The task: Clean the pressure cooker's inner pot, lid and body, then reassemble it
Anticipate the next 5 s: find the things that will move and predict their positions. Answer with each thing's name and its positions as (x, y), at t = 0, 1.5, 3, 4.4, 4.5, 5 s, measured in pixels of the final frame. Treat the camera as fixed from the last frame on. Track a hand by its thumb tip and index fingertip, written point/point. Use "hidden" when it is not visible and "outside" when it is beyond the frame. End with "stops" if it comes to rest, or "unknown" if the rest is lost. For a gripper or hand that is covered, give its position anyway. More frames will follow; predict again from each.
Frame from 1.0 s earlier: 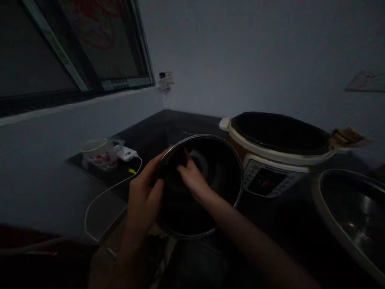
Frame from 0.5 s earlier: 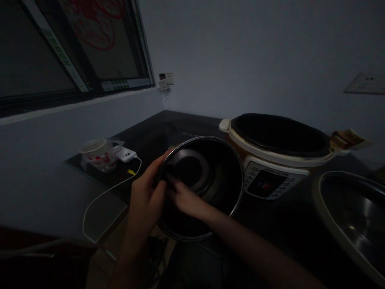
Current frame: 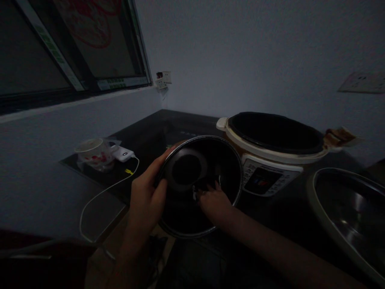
gold inner pot with dark lining: (197, 186) (199, 187) (195, 176) (202, 186) (202, 187) (209, 194)
black and white cleaning cloth: (206, 188) (179, 168) (199, 178) (177, 218) (176, 222) (192, 231)
left hand: (165, 179)/(173, 150) (168, 175)/(179, 149) (164, 158)/(177, 135) (170, 178)/(179, 152) (169, 179)/(177, 152) (176, 191)/(185, 164)
right hand: (200, 200)/(196, 197) (183, 184)/(168, 182) (210, 189)/(195, 192) (166, 231)/(163, 205) (164, 241)/(162, 208) (193, 244)/(186, 224)

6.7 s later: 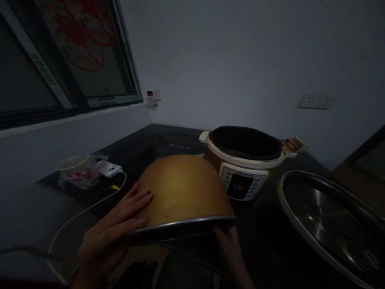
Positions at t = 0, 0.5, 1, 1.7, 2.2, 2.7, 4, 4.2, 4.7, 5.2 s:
gold inner pot with dark lining: (182, 197) (205, 233) (177, 271) (205, 269) (213, 271) (223, 274) (215, 260) (215, 261) outside (207, 260)
black and white cleaning cloth: hidden hidden (225, 264) outside outside outside outside outside (205, 201) outside
left hand: (137, 226)/(149, 217) outside/(144, 274) outside/(126, 257) (160, 257)/(175, 240) unknown

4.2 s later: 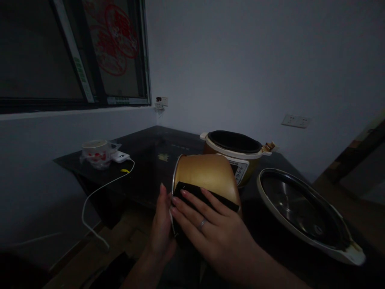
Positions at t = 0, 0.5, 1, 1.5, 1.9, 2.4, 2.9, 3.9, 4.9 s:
gold inner pot with dark lining: (206, 197) (209, 211) (201, 198) (195, 198) (199, 206) (201, 191) (201, 190) (208, 205) (205, 187)
black and white cleaning cloth: (202, 209) (204, 162) (195, 209) (198, 190) (218, 146) (187, 191) (189, 190) (204, 149) (195, 186)
left hand: (167, 183)/(185, 186) (172, 193)/(187, 193) (166, 183)/(183, 187) (162, 185)/(176, 186) (158, 197)/(170, 195) (162, 198)/(170, 198) (164, 196)/(170, 197) (171, 210)/(176, 211) (171, 196)/(176, 195)
right hand: (187, 232)/(172, 212) (204, 168)/(193, 156) (188, 242)/(170, 223) (215, 198)/(194, 189) (218, 148)/(215, 155) (169, 235)/(162, 197) (172, 212)/(163, 184) (204, 153)/(189, 145) (173, 206)/(163, 182)

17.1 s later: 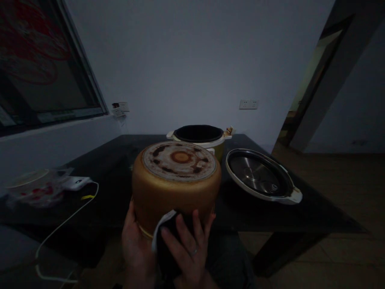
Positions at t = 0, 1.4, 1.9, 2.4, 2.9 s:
black and white cleaning cloth: (173, 239) (158, 244) (188, 235) (228, 203) (171, 257)
right hand: (176, 260)/(168, 229) (153, 261)/(144, 234) (190, 250)/(177, 231) (221, 205)/(224, 193) (175, 278)/(159, 261)

